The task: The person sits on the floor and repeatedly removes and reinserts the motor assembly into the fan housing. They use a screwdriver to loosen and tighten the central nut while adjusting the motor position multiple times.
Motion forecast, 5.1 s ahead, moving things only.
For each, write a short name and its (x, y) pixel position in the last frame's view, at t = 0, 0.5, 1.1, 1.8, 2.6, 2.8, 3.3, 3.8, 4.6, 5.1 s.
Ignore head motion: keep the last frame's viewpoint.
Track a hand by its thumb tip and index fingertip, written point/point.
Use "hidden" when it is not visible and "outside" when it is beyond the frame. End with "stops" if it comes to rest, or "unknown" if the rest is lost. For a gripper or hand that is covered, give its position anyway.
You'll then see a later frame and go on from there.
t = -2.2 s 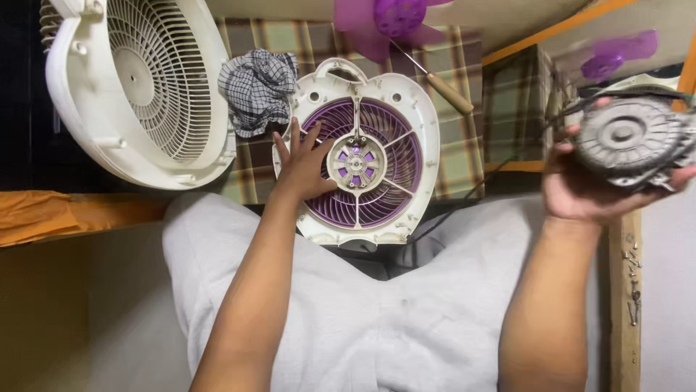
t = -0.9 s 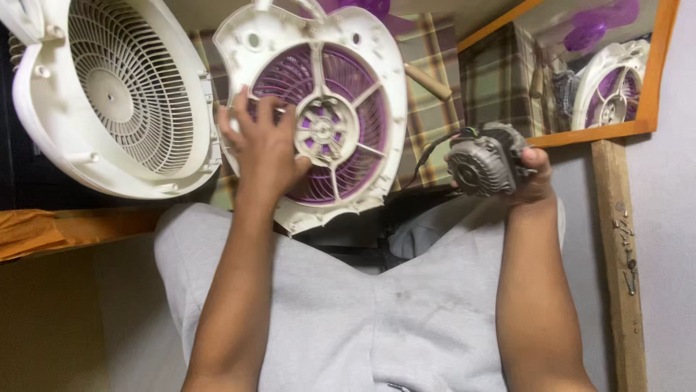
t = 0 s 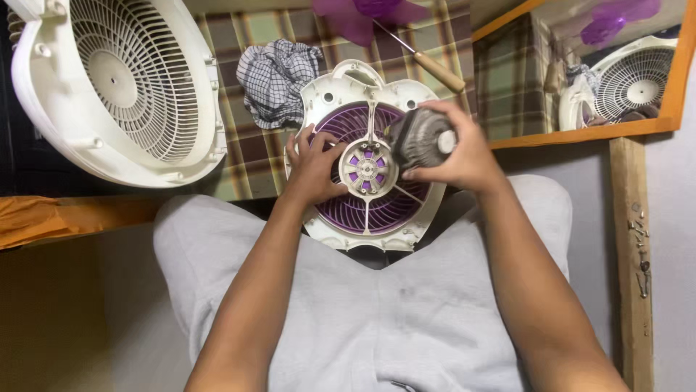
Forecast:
white fan housing with purple grille: (368, 167) (371, 153) (371, 153) (369, 154) (368, 151) stops
grey metal fan motor: (424, 139) (368, 155) (368, 158) (372, 157) (371, 153) (375, 146) (375, 151) (368, 150) stops
left hand: (346, 195)/(347, 150) (349, 187)/(344, 140) (349, 187)/(345, 139) (345, 186)/(342, 139) (349, 190)/(340, 124) (374, 174)/(365, 119) (372, 183)/(371, 130) (365, 179)/(367, 128) (371, 178)/(369, 128) (365, 180)/(365, 130)
right hand: (411, 179)/(418, 110) (373, 187)/(355, 129) (375, 189)/(352, 135) (431, 136)/(436, 128) (391, 73)/(390, 66) (400, 82)/(398, 57) (395, 181)/(386, 122) (390, 181)/(381, 126) stops

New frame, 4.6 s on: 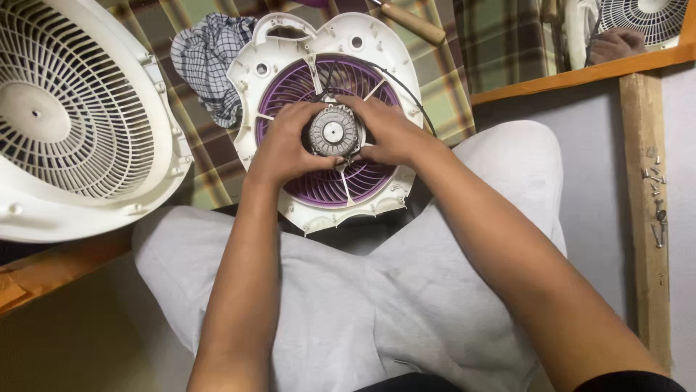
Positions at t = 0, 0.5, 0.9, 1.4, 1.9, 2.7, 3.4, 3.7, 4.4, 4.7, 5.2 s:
left hand: (337, 163)/(326, 107) (332, 167)/(322, 110) (280, 123)/(260, 105) (311, 184)/(279, 147) (336, 183)/(264, 133) (327, 174)/(296, 114) (352, 171)/(331, 107) (338, 174)/(321, 117) (333, 171)/(322, 121) (337, 168)/(320, 119) (337, 171)/(325, 114)
right hand: (358, 163)/(339, 98) (357, 163)/(337, 102) (363, 180)/(344, 105) (342, 153)/(337, 102) (347, 178)/(325, 104) (361, 172)/(360, 105) (359, 163)/(354, 113) (359, 158)/(354, 114) (358, 159)/(352, 117) (359, 158)/(351, 115) (361, 157)/(342, 112)

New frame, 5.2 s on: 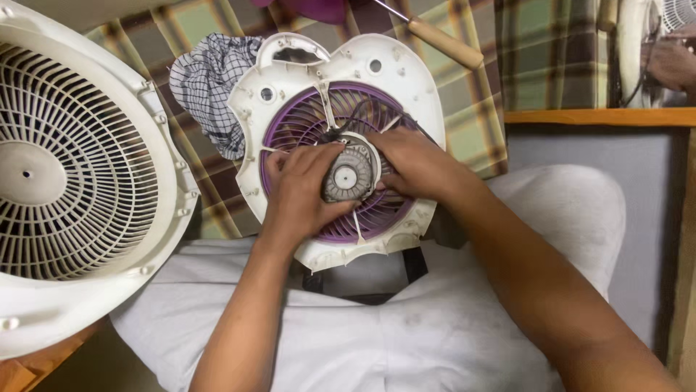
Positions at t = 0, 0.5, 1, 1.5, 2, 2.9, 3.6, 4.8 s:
white fan housing with purple grille: (341, 157) (346, 163) (346, 183) (346, 183) (346, 183) (350, 171) (361, 166) (359, 173)
grey metal fan motor: (348, 173) (345, 168) (387, 242) (430, 189) (442, 194) (427, 176) (397, 166) (398, 170)
left hand: (352, 210)/(339, 148) (359, 193)/(327, 143) (350, 251)/(386, 193) (370, 191)/(426, 192) (369, 195)/(387, 205) (352, 210)/(315, 149) (351, 211)/(330, 147) (359, 217)/(333, 167)
right hand: (378, 190)/(358, 140) (385, 187)/(362, 133) (483, 173)/(414, 143) (480, 149)/(405, 153) (492, 158)/(414, 154) (426, 182)/(438, 134) (384, 181)/(404, 132) (397, 173)/(407, 143)

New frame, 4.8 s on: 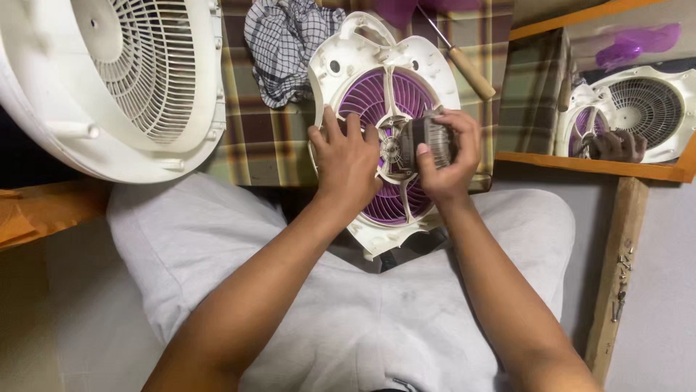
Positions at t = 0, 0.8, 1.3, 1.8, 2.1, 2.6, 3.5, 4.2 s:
grey metal fan motor: (425, 143) (400, 142) (394, 140) (393, 139) (390, 139) (397, 142) stops
left hand: (373, 183)/(366, 131) (370, 173)/(364, 129) stops
right hand: (423, 145)/(440, 121) (391, 149)/(408, 123) (377, 152)/(390, 124) (375, 160)/(390, 122) (374, 167)/(390, 114) (399, 167)/(409, 118) (399, 164)/(408, 122) (399, 170)/(406, 109)

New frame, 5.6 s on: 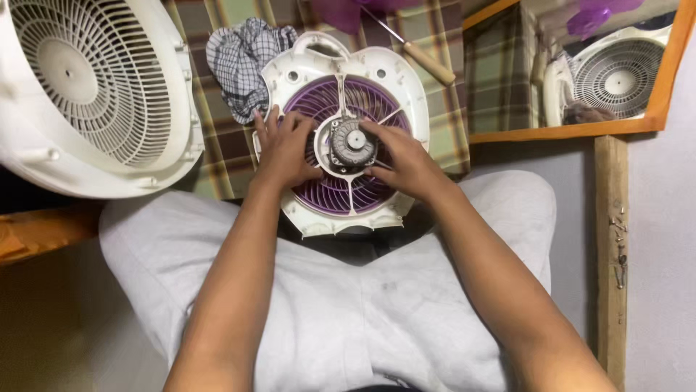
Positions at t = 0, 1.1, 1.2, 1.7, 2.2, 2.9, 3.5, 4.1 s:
left hand: (320, 177)/(316, 123) (338, 180)/(323, 118) (342, 183)/(322, 116) (349, 174)/(326, 117) (346, 173)/(327, 115) (344, 174)/(327, 116) (338, 164)/(327, 120) (337, 181)/(328, 124)
right hand: (367, 173)/(364, 118) (365, 166)/(352, 127) (365, 165)/(352, 127) (378, 156)/(380, 122) (380, 139)/(381, 127) (405, 120)/(428, 98) (410, 133)/(412, 120) (406, 129)/(412, 119)

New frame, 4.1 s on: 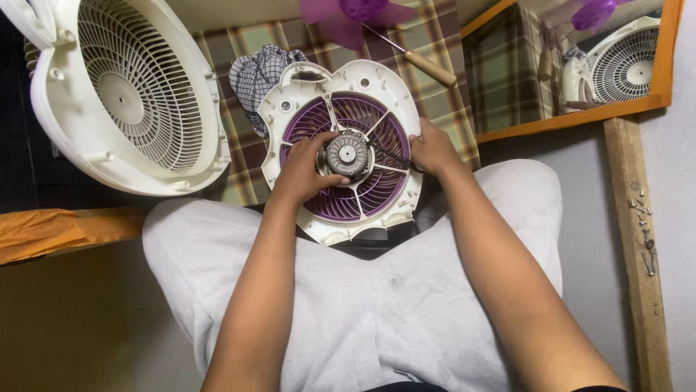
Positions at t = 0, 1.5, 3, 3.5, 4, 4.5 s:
grey metal fan motor: (347, 155) (353, 140) stops
wooden-handled screwdriver: (416, 61) (416, 61) (416, 61) (416, 61) (413, 62) (456, 50)
small metal screw: hidden (642, 255) (413, 186) (361, 145) (375, 152) hidden
left hand: (347, 187)/(335, 136) (631, 257)/(631, 246) (408, 204)/(417, 180) (358, 153)/(355, 141) (374, 159)/(373, 150) (374, 154)/(374, 144)
right hand: (410, 136)/(416, 126) (642, 260)/(645, 260) (420, 187)/(423, 163) (433, 90)/(452, 51) (431, 87)/(442, 75) (486, 53)/(488, 54)

